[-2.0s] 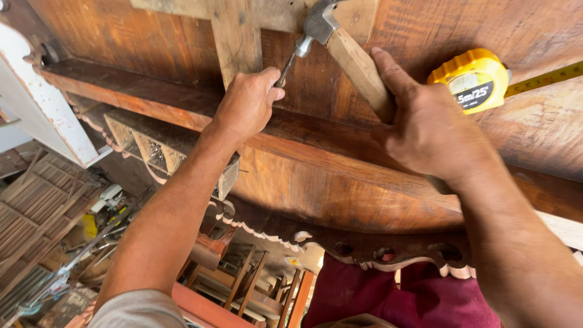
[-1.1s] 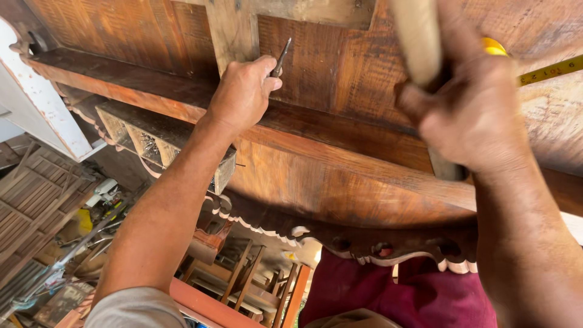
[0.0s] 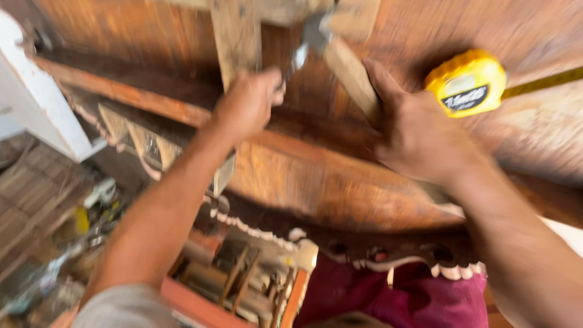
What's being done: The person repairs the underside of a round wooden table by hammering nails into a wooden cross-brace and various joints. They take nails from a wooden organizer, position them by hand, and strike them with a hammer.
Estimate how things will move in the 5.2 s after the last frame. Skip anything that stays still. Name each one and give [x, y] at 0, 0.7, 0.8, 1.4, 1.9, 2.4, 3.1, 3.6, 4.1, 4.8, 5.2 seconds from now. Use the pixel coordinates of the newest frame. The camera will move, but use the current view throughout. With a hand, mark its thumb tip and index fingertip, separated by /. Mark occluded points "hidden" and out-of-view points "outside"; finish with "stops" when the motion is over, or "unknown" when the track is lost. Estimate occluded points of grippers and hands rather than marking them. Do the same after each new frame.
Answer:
claw hammer with wooden handle: [360, 87] [418, 61] [385, 75] [377, 86] [441, 74] [371, 100] [416, 74] [483, 60] [475, 69] [390, 96] [431, 88]
left hand: [279, 87]/[271, 90] [276, 90]/[268, 87] [281, 94]/[270, 88] stops
right hand: [394, 130]/[378, 46] [396, 110]/[435, 14] [383, 119]/[406, 29] [388, 129]/[405, 44] [426, 128]/[450, 34] [380, 147]/[396, 60] [400, 123]/[449, 26] [425, 110]/[450, 29] [425, 115]/[467, 21] [384, 137]/[415, 55] [369, 156]/[387, 72]

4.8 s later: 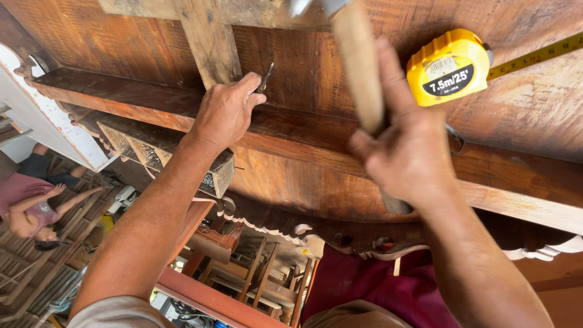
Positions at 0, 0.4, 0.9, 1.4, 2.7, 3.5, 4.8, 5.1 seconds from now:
claw hammer with wooden handle: [366, 87] [411, 74] [381, 87] [388, 80] [337, 170] [335, 167] [320, 166] [316, 172]
thin metal nail punch: [264, 81] [265, 80] [267, 84] [262, 86] [143, 71] [174, 61] [182, 69] [180, 69]
left hand: [262, 94]/[254, 89] [260, 93]/[258, 86] [260, 99]/[256, 90] [257, 99]/[253, 92] [171, 76]/[168, 73] [181, 69]/[177, 68] [186, 82]/[184, 76] [186, 81]/[188, 78]
right hand: [364, 129]/[388, 40] [352, 150]/[363, 60] [366, 148]/[381, 64] [376, 135]/[421, 39] [336, 207]/[347, 155] [333, 183]/[343, 166] [308, 180]/[333, 170] [305, 184]/[332, 174]

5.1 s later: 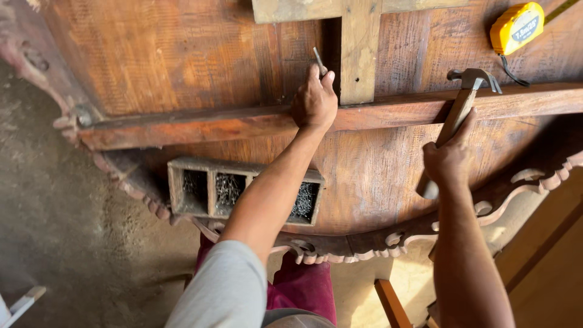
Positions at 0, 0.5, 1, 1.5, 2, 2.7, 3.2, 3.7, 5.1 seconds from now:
claw hammer with wooden handle: [454, 124] [414, 99] [366, 56] [334, 34] outside outside outside outside outside
thin metal nail punch: [321, 66] [308, 73] [306, 79] [333, 68] [331, 67] [333, 70] [335, 71] [336, 72] [342, 74]
left hand: [330, 73]/[323, 75] [316, 73]/[312, 72] [300, 74]/[307, 66] [339, 80]/[339, 78] [335, 76]/[333, 72] [336, 80]/[335, 73] [338, 80]/[339, 68] [341, 80]/[338, 80] [343, 80]/[344, 73]
right hand: [437, 147]/[481, 110] [402, 130]/[423, 75] [366, 87]/[369, 34] [347, 54]/[336, 8] [332, 14]/outside outside outside outside [320, 13]/outside

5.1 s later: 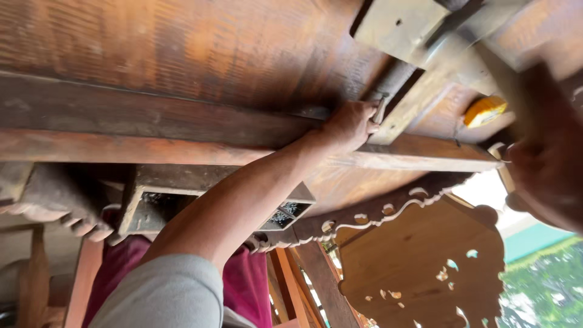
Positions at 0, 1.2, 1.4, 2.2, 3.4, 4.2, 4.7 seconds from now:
claw hammer with wooden handle: [506, 82] [447, 125] [543, 69] [446, 107] [419, 220] [347, 196] [347, 196]
thin metal nail punch: [380, 110] [380, 115] [377, 107] [375, 107] [384, 169] [321, 178] [321, 178]
left hand: [380, 119]/[381, 109] [378, 125]/[380, 122] [381, 121]/[378, 118] [379, 125]/[375, 120] [374, 177]/[375, 167] [353, 181]/[360, 168] [344, 156]/[335, 128]
right hand: [484, 145]/[496, 69] [489, 152]/[503, 79] [501, 144]/[522, 68] [477, 135]/[470, 75] [399, 232]/[406, 224] [452, 176]/[457, 167] [481, 84]/[474, 77]

